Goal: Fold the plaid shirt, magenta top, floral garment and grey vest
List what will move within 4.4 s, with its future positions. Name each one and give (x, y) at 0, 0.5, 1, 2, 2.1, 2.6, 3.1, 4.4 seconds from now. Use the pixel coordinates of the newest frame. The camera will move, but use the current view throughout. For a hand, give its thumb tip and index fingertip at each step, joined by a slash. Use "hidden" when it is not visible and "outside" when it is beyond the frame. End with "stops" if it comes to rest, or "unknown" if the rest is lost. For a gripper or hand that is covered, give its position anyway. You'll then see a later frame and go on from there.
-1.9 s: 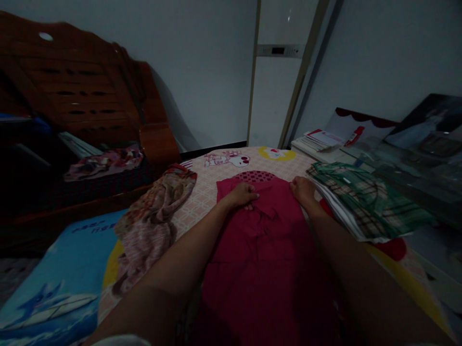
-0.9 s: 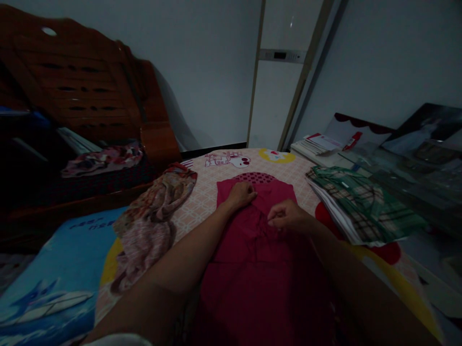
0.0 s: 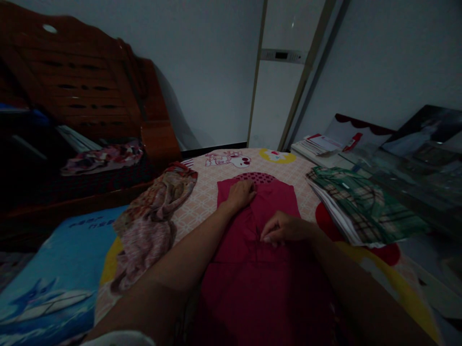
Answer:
magenta top: (260, 255) (260, 254) (260, 255) (264, 274) (264, 277) (262, 276) (264, 276) (260, 227)
left hand: (252, 192)/(252, 190) (263, 202)/(267, 194) (264, 201)/(266, 192) (254, 247)/(256, 248) (249, 260)/(253, 257) (245, 277)/(246, 265) (248, 280)/(247, 269) (247, 179)/(245, 178)
right hand: (266, 240)/(263, 242) (277, 196)/(272, 191) (269, 205)/(269, 192) (289, 251)/(287, 247) (289, 266)/(287, 255) (290, 277)/(292, 266) (288, 279)/(287, 266) (270, 183)/(269, 182)

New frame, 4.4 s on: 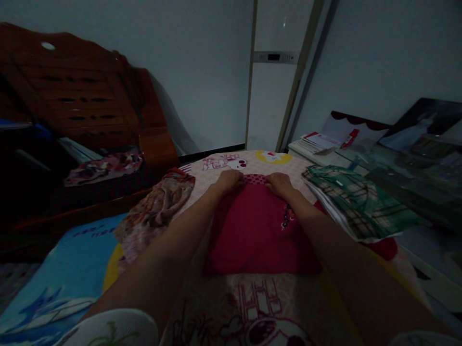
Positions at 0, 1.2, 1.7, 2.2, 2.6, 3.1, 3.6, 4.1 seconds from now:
left hand: (243, 182)/(242, 181) (232, 188)/(227, 179) (231, 188)/(231, 178) (230, 184)/(231, 174) (226, 186)/(225, 177) (265, 227)/(266, 211) (264, 242)/(266, 215) (263, 244)/(265, 220)
right hand: (267, 184)/(266, 184) (274, 190)/(274, 188) (274, 190)/(270, 185) (273, 183)/(272, 182) (269, 187)/(268, 180) (270, 223)/(271, 209) (272, 225)/(274, 209) (291, 197)/(288, 197)

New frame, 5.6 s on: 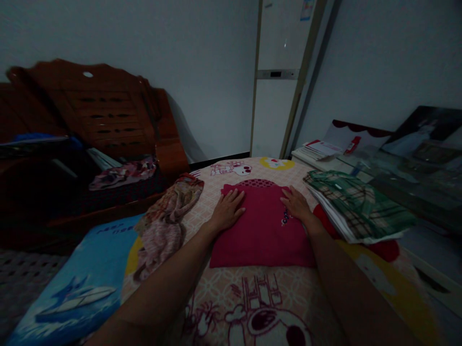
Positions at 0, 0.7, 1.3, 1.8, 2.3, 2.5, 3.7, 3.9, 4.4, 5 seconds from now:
magenta top: (262, 226) (260, 227) (260, 227) (260, 224) (262, 235) (262, 237) stops
left hand: (244, 207)/(244, 194) (230, 187)/(227, 186) (232, 189)/(229, 187) (235, 189)/(232, 188) (228, 232)/(238, 227) (226, 231)/(235, 228) (239, 252)/(244, 237) (236, 249)/(250, 234) (239, 235)/(247, 235) (266, 231)/(266, 207)
right hand: (282, 199)/(282, 191) (288, 195)/(289, 193) (287, 192)/(286, 188) (290, 192)/(290, 188) (305, 223)/(295, 216) (307, 220)/(300, 218) (278, 226)/(272, 220) (288, 253)/(272, 232) (294, 233)/(276, 232) (272, 221)/(266, 204)

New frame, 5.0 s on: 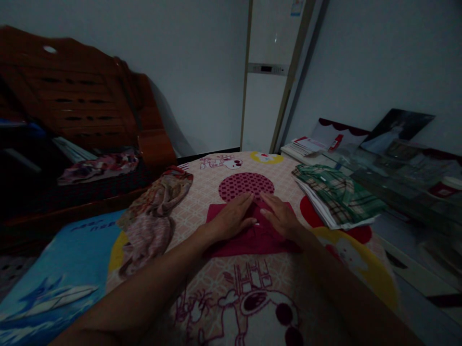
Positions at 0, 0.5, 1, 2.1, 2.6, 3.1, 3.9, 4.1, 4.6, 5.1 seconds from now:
left hand: (256, 220)/(256, 198) (258, 229)/(255, 202) (256, 222)/(258, 204) (254, 227)/(259, 205) (243, 205)/(245, 191) (210, 196)/(215, 194) (215, 213)/(218, 208) (215, 210)/(216, 209) (218, 200)/(217, 206) (222, 214)/(225, 212)
right hand: (262, 211)/(257, 195) (255, 218)/(255, 199) (262, 214)/(254, 205) (254, 231)/(254, 208) stops

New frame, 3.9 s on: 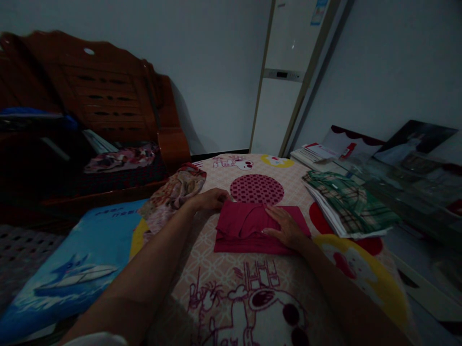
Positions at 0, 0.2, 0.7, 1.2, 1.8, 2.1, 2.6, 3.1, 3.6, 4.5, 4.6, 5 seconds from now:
left hand: (227, 210)/(229, 206) (227, 207)/(228, 207) (230, 198)/(229, 204) (235, 211)/(237, 210) (236, 233)/(241, 236) (239, 231)/(242, 234) (242, 228)/(241, 228) (238, 227)/(241, 227) (237, 225)/(239, 223) stops
right hand: (263, 232)/(263, 209) (263, 232)/(263, 208) (263, 232)/(263, 208) (263, 232)/(263, 209) (264, 232)/(264, 209) (264, 231)/(263, 209) (244, 226)/(243, 229) (242, 227)/(244, 229) (243, 226)/(245, 229) stops

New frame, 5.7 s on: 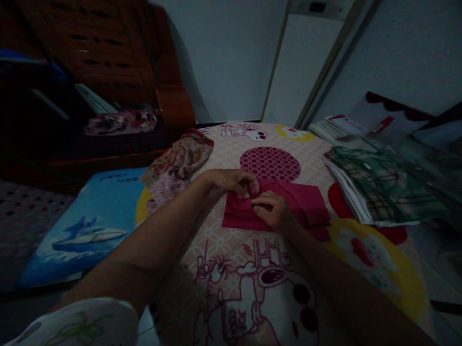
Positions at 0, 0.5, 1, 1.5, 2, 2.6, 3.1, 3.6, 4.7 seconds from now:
magenta top: (276, 208) (274, 206) (269, 206) (269, 205) (272, 205) (293, 182) (395, 164) (396, 179) (400, 186)
floral garment: (178, 169) (178, 169) (178, 169) (178, 169) (178, 169) (178, 169) (178, 169) (178, 169) (185, 177)
left hand: (249, 201)/(257, 196) (247, 204)/(254, 198) (248, 174)/(244, 171) (240, 181)/(233, 182) (242, 186)/(239, 188) (267, 151)/(264, 150) (374, 115)/(380, 96) (311, 164)/(313, 156) (246, 159)/(249, 160)
right hand: (255, 207)/(250, 209) (249, 210)/(252, 217) (259, 199)/(258, 203) (307, 191)/(312, 186) (311, 191)/(313, 191) (342, 184)/(341, 178) (434, 189)/(431, 188) (433, 193)/(437, 182) (288, 187)/(282, 183)

